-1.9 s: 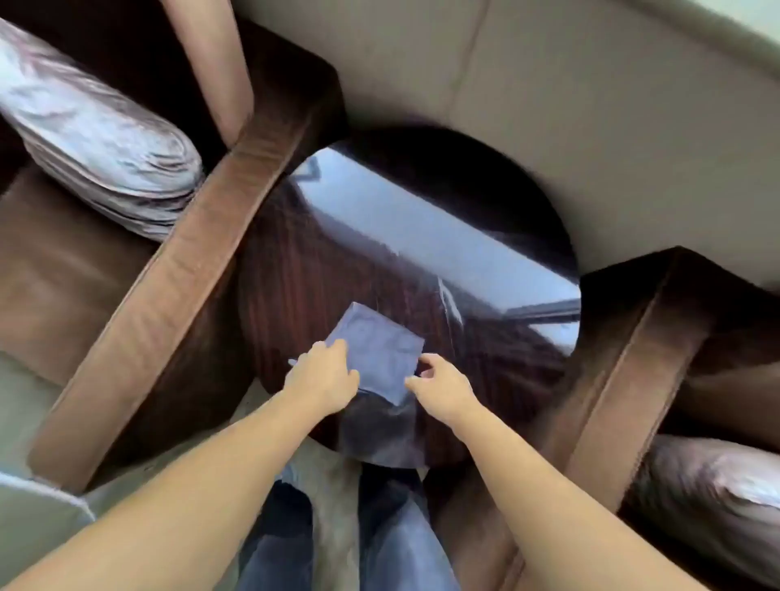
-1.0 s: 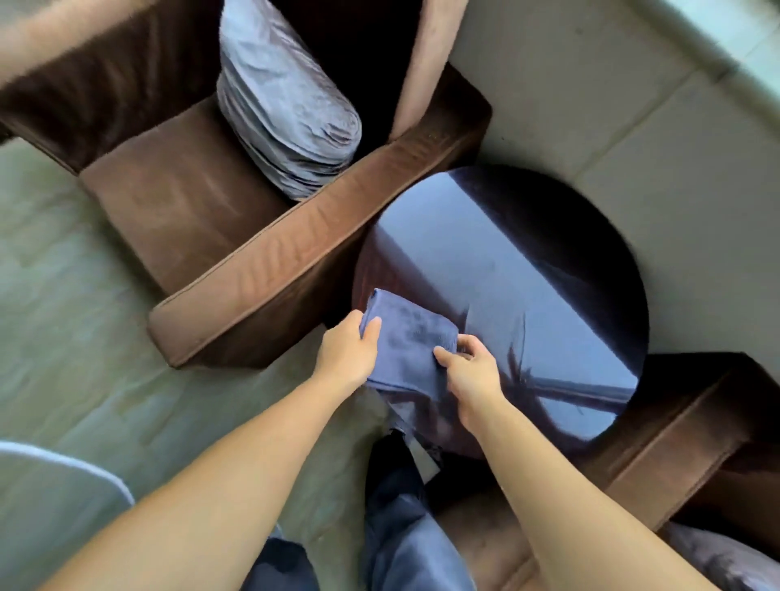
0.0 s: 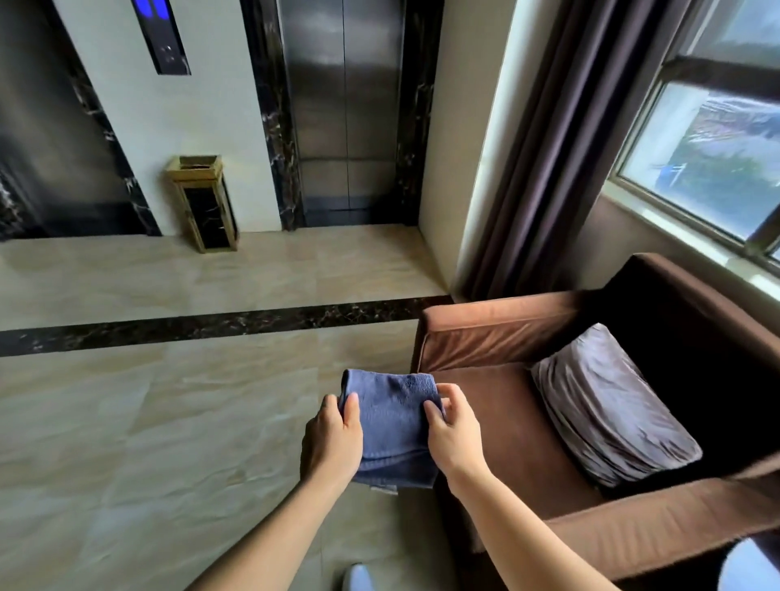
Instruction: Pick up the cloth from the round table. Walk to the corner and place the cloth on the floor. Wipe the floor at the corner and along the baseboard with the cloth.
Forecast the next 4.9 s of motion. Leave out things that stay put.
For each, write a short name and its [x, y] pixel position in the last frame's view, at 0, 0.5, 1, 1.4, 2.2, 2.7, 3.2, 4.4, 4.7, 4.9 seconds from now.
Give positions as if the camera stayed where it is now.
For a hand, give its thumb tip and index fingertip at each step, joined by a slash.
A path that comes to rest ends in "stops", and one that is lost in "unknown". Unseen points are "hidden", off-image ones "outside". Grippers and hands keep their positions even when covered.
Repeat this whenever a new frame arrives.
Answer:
dark blue folded cloth: [391, 426] [327, 266] [363, 199] [377, 185] [409, 222] [430, 287] [437, 292] [432, 287] [429, 275] [423, 260]
left hand: [349, 393]/[345, 421] [302, 251]/[294, 261] [349, 187]/[341, 192] [366, 175]/[360, 179] [406, 217]/[400, 216] [427, 281]/[423, 281] [433, 288]/[434, 286] [416, 276]/[411, 271] [413, 276]/[411, 273] [409, 266]/[406, 264]
right hand: [427, 408]/[424, 404] [353, 253]/[349, 247] [384, 194]/[384, 190] [394, 182]/[394, 179] [421, 225]/[422, 223] [439, 290]/[440, 287] [447, 294]/[450, 292] [424, 288]/[429, 285] [421, 275]/[425, 273] [416, 261]/[419, 257]

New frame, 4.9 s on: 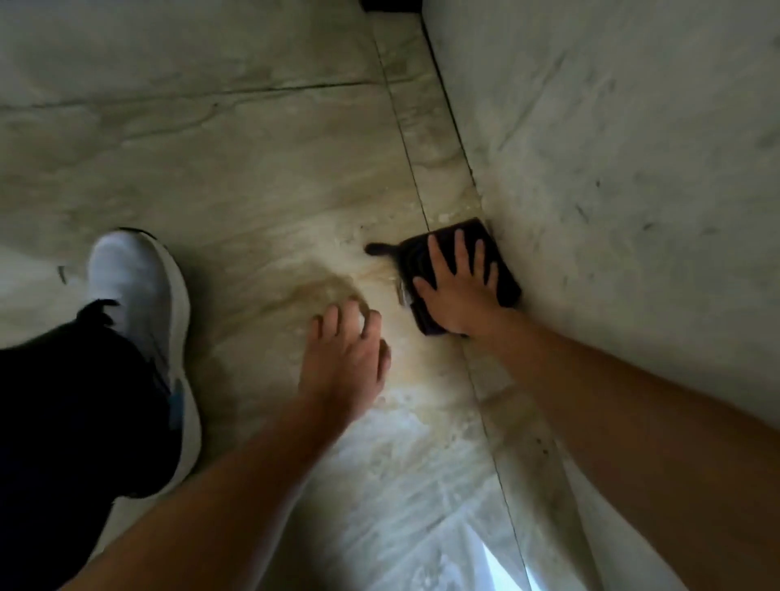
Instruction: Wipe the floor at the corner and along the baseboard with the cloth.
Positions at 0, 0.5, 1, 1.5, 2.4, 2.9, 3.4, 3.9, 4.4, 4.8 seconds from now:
dark blue folded cloth: [456, 275] [447, 262] [402, 66] [409, 124] [373, 84] [382, 39] [331, 31] outside outside outside
left hand: [383, 355]/[363, 329] [359, 212]/[326, 183] [372, 127]/[339, 107] [354, 113]/[336, 109] [317, 46]/[309, 36] [287, 45]/[279, 32] [276, 39]/[273, 29] outside [222, 18]/outside [218, 8]/outside
right hand: [416, 280]/[434, 241] [410, 276]/[420, 240] [370, 70]/[379, 42] [380, 138]/[389, 106] [332, 85]/[357, 58] [351, 50]/[365, 17] [330, 56]/[309, 31] outside outside [261, 4]/outside

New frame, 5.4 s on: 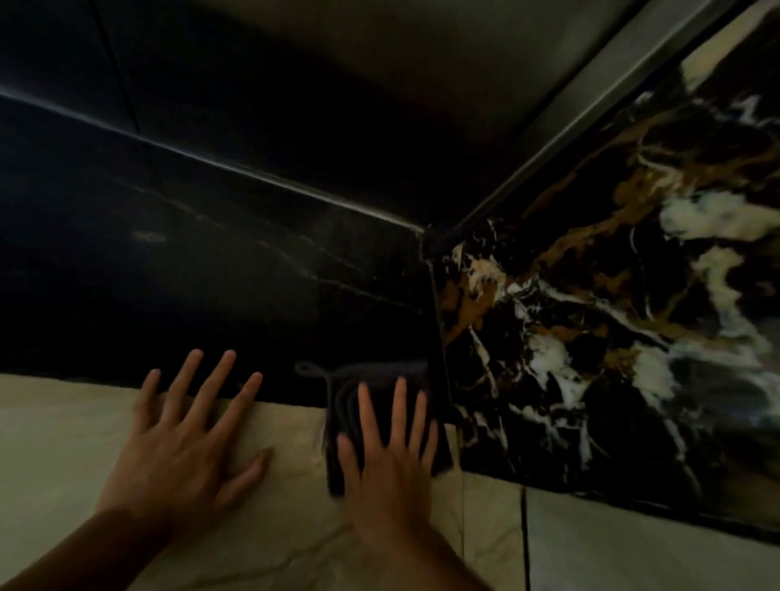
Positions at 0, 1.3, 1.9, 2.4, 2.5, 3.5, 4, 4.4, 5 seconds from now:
dark blue folded cloth: [385, 424] [393, 590] hidden hidden hidden outside outside outside outside
left hand: [266, 454]/[250, 383] [223, 589]/[207, 509] unknown
right hand: [342, 433]/[366, 387] outside/[387, 568] unknown

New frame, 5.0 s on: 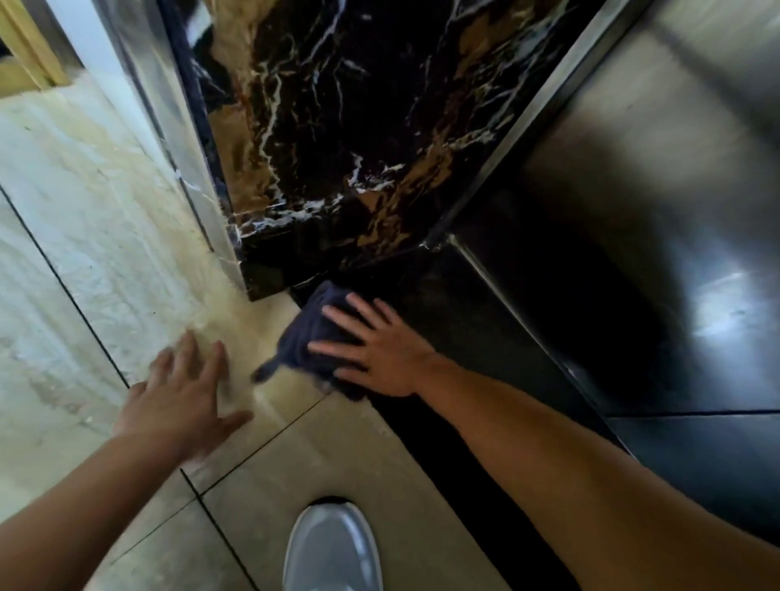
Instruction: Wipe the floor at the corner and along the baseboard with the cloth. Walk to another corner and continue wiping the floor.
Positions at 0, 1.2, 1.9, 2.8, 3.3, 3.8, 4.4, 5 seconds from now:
dark blue folded cloth: [329, 341] [161, 325] [80, 191] [113, 249] [77, 179] [117, 250] [179, 355] hidden
left hand: [259, 405]/[218, 332] [63, 351]/[3, 329] [77, 360]/[22, 336] [70, 356]/[13, 333] [68, 352]/[7, 330] [70, 351]/[7, 330] [58, 378]/[2, 353] unknown
right hand: [338, 360]/[320, 325] [127, 368]/[116, 325] [34, 221]/[34, 178] [89, 294]/[81, 249] [37, 208]/[40, 170] [87, 287]/[82, 243] [201, 375]/[188, 359] unknown

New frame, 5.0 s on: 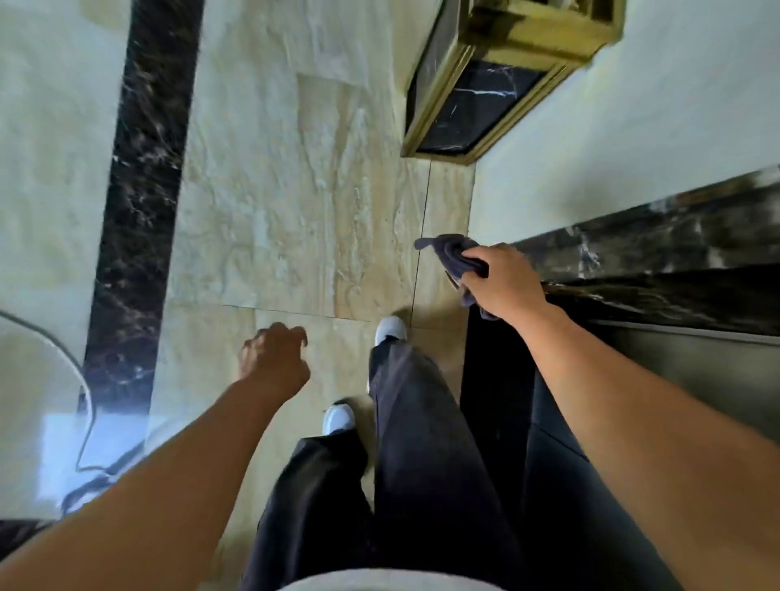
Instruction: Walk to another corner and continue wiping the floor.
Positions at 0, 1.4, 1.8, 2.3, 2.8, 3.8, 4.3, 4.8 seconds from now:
dark blue folded cloth: [462, 266] outside outside outside [455, 43] [467, 62] stops
left hand: [295, 362]/[305, 346] outside outside outside [449, 15]/[460, 11] outside stops
right hand: [466, 271]/[458, 255] outside outside outside [450, 41]/[467, 51] [468, 49]/[481, 57] [466, 55]/[480, 61] [462, 53]/[477, 55]

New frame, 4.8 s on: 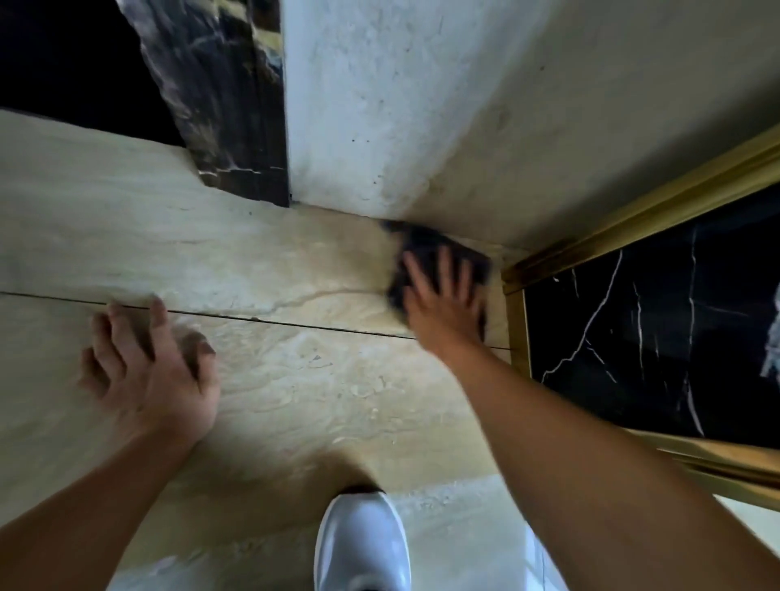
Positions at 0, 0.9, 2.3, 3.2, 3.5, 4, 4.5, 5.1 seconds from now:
dark blue folded cloth: [439, 280] [186, 230] [110, 197] [173, 247] [182, 271] hidden outside outside
left hand: [201, 349]/[150, 301] [113, 276]/[55, 255] [127, 286]/[77, 267] [103, 302]/[65, 259] outside unknown
right hand: [405, 290]/[410, 254] [158, 263]/[142, 220] [77, 239]/[62, 186] [172, 299]/[121, 262] [152, 255]/[126, 278] unknown

